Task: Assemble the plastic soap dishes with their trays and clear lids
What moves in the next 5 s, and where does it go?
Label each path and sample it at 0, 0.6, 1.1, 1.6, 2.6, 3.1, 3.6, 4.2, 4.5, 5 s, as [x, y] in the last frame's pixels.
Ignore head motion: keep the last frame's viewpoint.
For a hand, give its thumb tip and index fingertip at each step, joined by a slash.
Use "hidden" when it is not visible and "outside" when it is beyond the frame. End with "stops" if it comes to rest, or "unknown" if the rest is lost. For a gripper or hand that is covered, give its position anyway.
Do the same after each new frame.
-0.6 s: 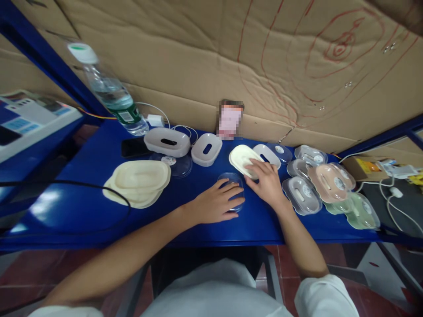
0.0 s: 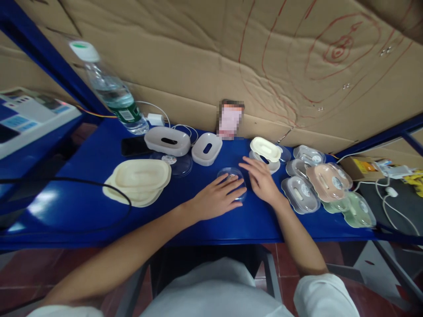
small clear lid: [231, 183] [266, 157] [277, 153] [273, 152] stops
large clear lid: [301, 192] [301, 192] [301, 192] [296, 194] [236, 166] stops
gray slotted soap dish: [300, 196] [300, 196] [300, 196] [294, 197] [241, 195] [234, 180] [186, 137] [174, 134] [175, 135] [170, 137]
cream tray: hidden hidden hidden hidden hidden [238, 200] [227, 191] [225, 190] [218, 175] [180, 124]
left hand: [239, 203]/[245, 190] [233, 192]/[244, 183] [238, 206]/[246, 203] [238, 206]/[243, 205] [234, 210]/[240, 197] [234, 194]/[233, 186] [196, 149]/[199, 141] [186, 147]/[186, 134] [173, 141]/[178, 125] [171, 145]/[178, 126]
right hand: [252, 174]/[239, 165] [275, 157]/[269, 147] [268, 155]/[276, 144] [291, 194]/[305, 182] [246, 174]/[239, 167] [250, 182]/[242, 171] [229, 205]/[225, 192] [227, 206]/[221, 201] [224, 192]/[218, 188] [194, 140]/[191, 133]

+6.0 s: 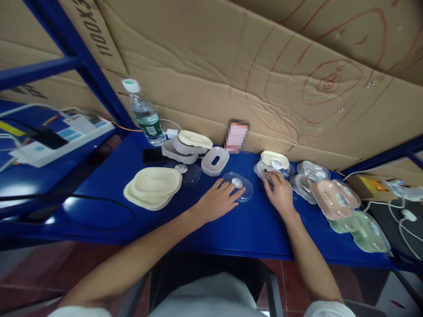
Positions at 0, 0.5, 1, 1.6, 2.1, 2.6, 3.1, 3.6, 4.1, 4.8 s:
small cream tray: [275, 160] [275, 160] [275, 160] [275, 160] [275, 160] [275, 160] [275, 160] [256, 172] [240, 183] [202, 167]
gray slotted soap dish: [266, 173] [244, 192] [222, 200] [208, 208] [201, 195] stops
small clear lid: [276, 166] [266, 184] [259, 194] [259, 194] [259, 194] [249, 195] [187, 178] stops
large clear lid: [237, 186] [194, 204] [185, 205] [165, 215] [149, 220] [149, 220] [141, 221] stops
left hand: [237, 204]/[243, 191] [196, 223]/[194, 207] [196, 232]/[199, 220] [186, 237]/[189, 223] [170, 240]/[172, 234] [160, 233]/[158, 226] [158, 250]/[161, 242] [204, 238]/[212, 236] [214, 228]/[219, 225] [212, 229]/[217, 226]
right hand: [265, 180]/[264, 174] [243, 204]/[236, 196] [235, 213]/[230, 211] [228, 226]/[219, 215] [233, 216]/[224, 201] [252, 211]/[256, 188] [220, 185]/[216, 167] [255, 184]/[252, 176] [244, 196]/[237, 193] [213, 174]/[203, 173]

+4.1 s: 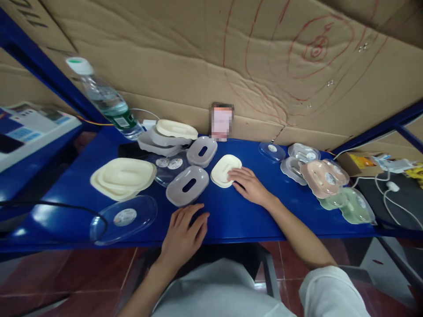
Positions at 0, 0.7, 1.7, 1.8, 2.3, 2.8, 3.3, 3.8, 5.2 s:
small cream tray: [226, 171] [184, 157] [195, 150] stops
small clear lid: [272, 151] [272, 151] [250, 161] [237, 159] [148, 159] [149, 168] [140, 168] stops
pink slotted soap dish: [321, 179] [321, 179] [321, 179] [321, 179] [321, 179] [321, 179] [318, 177] [232, 206] [231, 198]
clear lid: [325, 176] [325, 176] [325, 176] [325, 176] [325, 176] [325, 176] [322, 173] [237, 202] [249, 157]
left hand: [203, 219]/[208, 215] [201, 220]/[206, 216] [202, 219]/[207, 216] [201, 220]/[207, 215] [203, 225]/[207, 221] [203, 225]/[209, 220] [205, 225]/[209, 220] [210, 228]/[213, 211] [220, 227]/[227, 210]
right hand: [233, 184]/[226, 181] [197, 164]/[186, 164] [249, 169]/[251, 157] [243, 167]/[241, 154] [137, 172]/[136, 157] [138, 187]/[138, 159] [309, 181]/[332, 167] [235, 225]/[231, 204] [249, 166]/[246, 158]

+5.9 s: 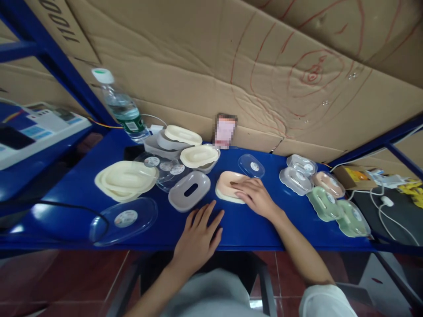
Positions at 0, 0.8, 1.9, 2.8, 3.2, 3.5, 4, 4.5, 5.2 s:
pink slotted soap dish: [232, 185] [235, 160] stops
cream tray: [229, 197] [246, 190] [240, 188] [236, 187] [238, 187] [238, 188] [238, 187] [238, 189] [263, 196]
gray slotted soap dish: [295, 181] [292, 177] [263, 179] [259, 186] [259, 186] [259, 186] [259, 186] [259, 186] [270, 180]
gray slotted soap dish: [301, 166] [301, 166] [301, 166] [298, 164] [299, 163] [293, 164] [266, 156] stops
clear lid: [303, 164] [303, 164] [303, 164] [302, 162] [295, 211] stops
cream tray: hidden hidden hidden hidden hidden hidden [285, 168] [294, 166] [294, 166]
green slotted soap dish: [324, 203] [324, 203] [324, 203] [324, 203] [324, 203] [324, 203] [324, 203] [312, 208] [317, 216]
clear lid: [327, 201] [327, 201] [327, 201] [327, 201] [327, 201] [327, 201] [327, 201] [316, 205] [321, 213]
left hand: [218, 227]/[224, 212] [245, 212]/[254, 197] [243, 211]/[247, 205] [242, 208]/[244, 205] [242, 209]/[246, 207] [244, 214]/[248, 210] [245, 215]/[248, 212] [246, 222]/[253, 218] [266, 204]/[275, 195]
right hand: [236, 195]/[229, 186] [280, 171]/[286, 162] [258, 182]/[260, 176] [294, 164]/[302, 157] [297, 166]/[296, 160] [292, 166]/[291, 163] [287, 165]/[283, 160] [308, 215]/[319, 203] [299, 227]/[302, 212]

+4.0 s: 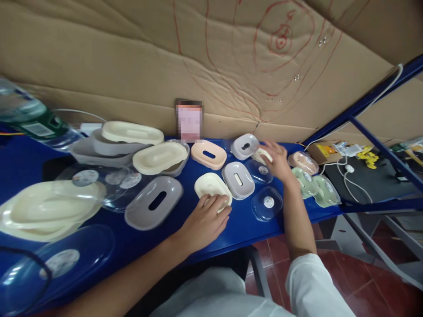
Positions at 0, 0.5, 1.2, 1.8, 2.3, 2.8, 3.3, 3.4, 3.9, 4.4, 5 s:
cream tray: [213, 188] [213, 189] [240, 189] stops
gray slotted soap dish: [238, 180] [238, 180] [249, 170] [264, 159] [254, 143] stops
cream tray: [264, 155] [271, 150] stops
green slotted soap dish: [305, 183] [292, 190] [297, 198] [293, 198] [303, 206] [263, 215] [243, 223] [232, 227] [203, 225] [139, 144] [125, 129]
clear lid: [307, 180] [295, 187] [299, 194] [295, 195] [306, 203] [266, 210] [247, 213] [237, 213] [247, 165] stops
cream tray: hidden hidden hidden hidden hidden hidden hidden hidden [204, 247] [202, 229] [181, 176]
left hand: [227, 214]/[230, 210] [229, 221]/[236, 215] [248, 197]/[256, 185] [267, 166]/[270, 162] [249, 161]/[263, 154] [227, 209]/[232, 194] [234, 244]/[240, 224] [220, 245]/[226, 231] [202, 247]/[204, 228] [139, 169]/[137, 154] [125, 219]/[124, 200]
right hand: [265, 152]/[261, 146] [289, 197]/[298, 184] [282, 212]/[283, 197] [290, 207]/[300, 195] [299, 220]/[317, 211] [269, 228]/[275, 214] [256, 233]/[263, 216] [245, 234]/[248, 216] [242, 210]/[236, 195] [207, 250]/[198, 242] [176, 199]/[174, 189]

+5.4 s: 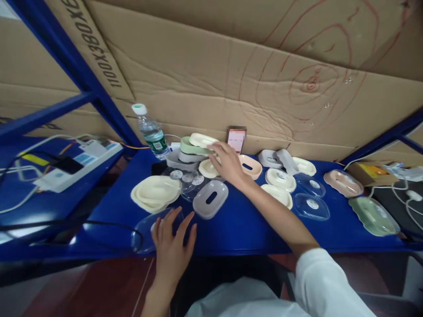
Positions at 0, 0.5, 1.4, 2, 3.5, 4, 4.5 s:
cream tray: [204, 141] [213, 143] stops
green slotted soap dish: [373, 217] [373, 217] [352, 215] [241, 220] [243, 209] [245, 185] [244, 186]
clear lid: [377, 214] [377, 214] [363, 214] [261, 193] [275, 194] stops
cream tray: hidden hidden hidden [244, 236] [231, 225] [232, 221] [239, 215]
left hand: [190, 227]/[194, 213] [190, 225]/[196, 218] [276, 262]/[275, 228] [247, 235]/[225, 205] [245, 231]/[226, 204] [242, 235]/[221, 213] [244, 237]/[218, 202]
right hand: [210, 153]/[208, 147] [342, 222]/[352, 211] [357, 229]/[373, 214] [268, 213]/[267, 192] [251, 229]/[244, 215] [247, 195]/[242, 187] [256, 231]/[246, 223]

